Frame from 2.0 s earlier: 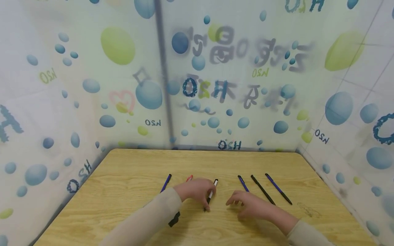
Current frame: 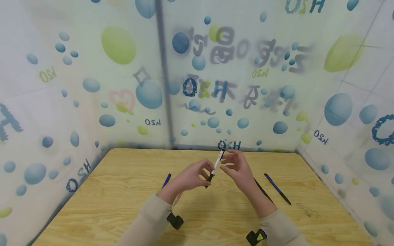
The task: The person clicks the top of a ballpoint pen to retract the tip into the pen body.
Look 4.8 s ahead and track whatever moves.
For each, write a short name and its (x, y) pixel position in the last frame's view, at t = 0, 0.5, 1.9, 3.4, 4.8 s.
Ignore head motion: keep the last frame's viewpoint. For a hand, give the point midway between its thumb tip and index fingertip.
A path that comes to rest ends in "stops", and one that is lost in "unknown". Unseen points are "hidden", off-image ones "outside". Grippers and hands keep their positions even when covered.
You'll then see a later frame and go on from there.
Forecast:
white pen with black grip: (215, 169) (217, 171) (219, 168) (201, 186) (200, 191)
left hand: (209, 177) (213, 180) (216, 180) (199, 192) (194, 200)
right hand: (221, 158) (217, 157) (218, 155) (219, 192) (220, 208)

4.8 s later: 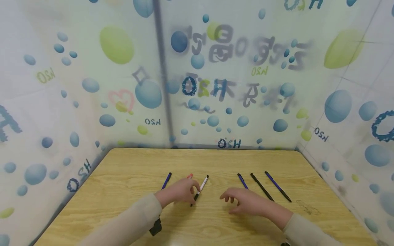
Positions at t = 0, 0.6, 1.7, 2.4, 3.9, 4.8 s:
translucent red pen: (189, 177) (189, 177) (188, 190) (195, 182) (212, 172) (215, 171)
left hand: (195, 198) (183, 193) (180, 197) (188, 189) (211, 175) (214, 174)
right hand: (220, 206) (210, 207) (210, 201) (212, 177) (214, 153) (216, 154)

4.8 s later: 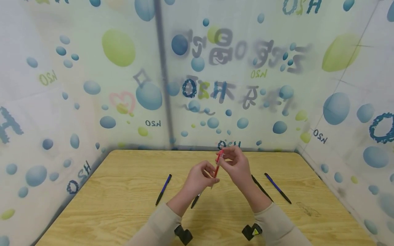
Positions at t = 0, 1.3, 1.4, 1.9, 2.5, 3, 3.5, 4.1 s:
translucent red pen: (217, 169) (208, 167) (206, 168) (194, 171) (186, 180) (184, 186) (183, 187) (181, 192)
left hand: (214, 175) (202, 177) (200, 178) (188, 183) (180, 191) (179, 197) (179, 197) (170, 190)
right hand: (217, 155) (219, 161) (219, 164) (220, 180) (221, 199) (221, 207) (222, 207) (216, 198)

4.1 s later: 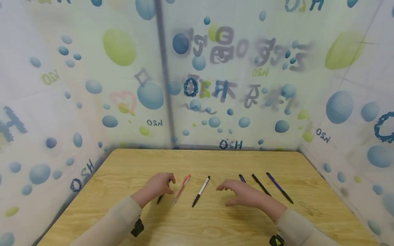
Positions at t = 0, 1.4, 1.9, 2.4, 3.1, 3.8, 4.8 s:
blue pen with black ends: (162, 195) (166, 189) (173, 181) (186, 176) (203, 171) (214, 174) (216, 174)
left hand: (171, 189) (163, 194) (169, 187) (184, 182) (201, 177) (212, 178) (213, 181)
right hand: (217, 198) (213, 197) (214, 186) (212, 178) (213, 163) (216, 159) (216, 161)

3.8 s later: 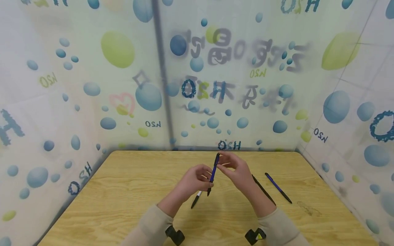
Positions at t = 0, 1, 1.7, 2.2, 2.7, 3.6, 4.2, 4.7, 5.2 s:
blue pen with black ends: (213, 175) (215, 175) (214, 176) (214, 177) (200, 171) (172, 174) (165, 182) (162, 186) (161, 187)
left hand: (211, 179) (211, 182) (212, 182) (210, 183) (196, 178) (167, 180) (160, 187) (159, 190) (157, 191)
right hand: (215, 160) (214, 162) (215, 163) (215, 163) (216, 164) (234, 181) (238, 190) (238, 193) (239, 194)

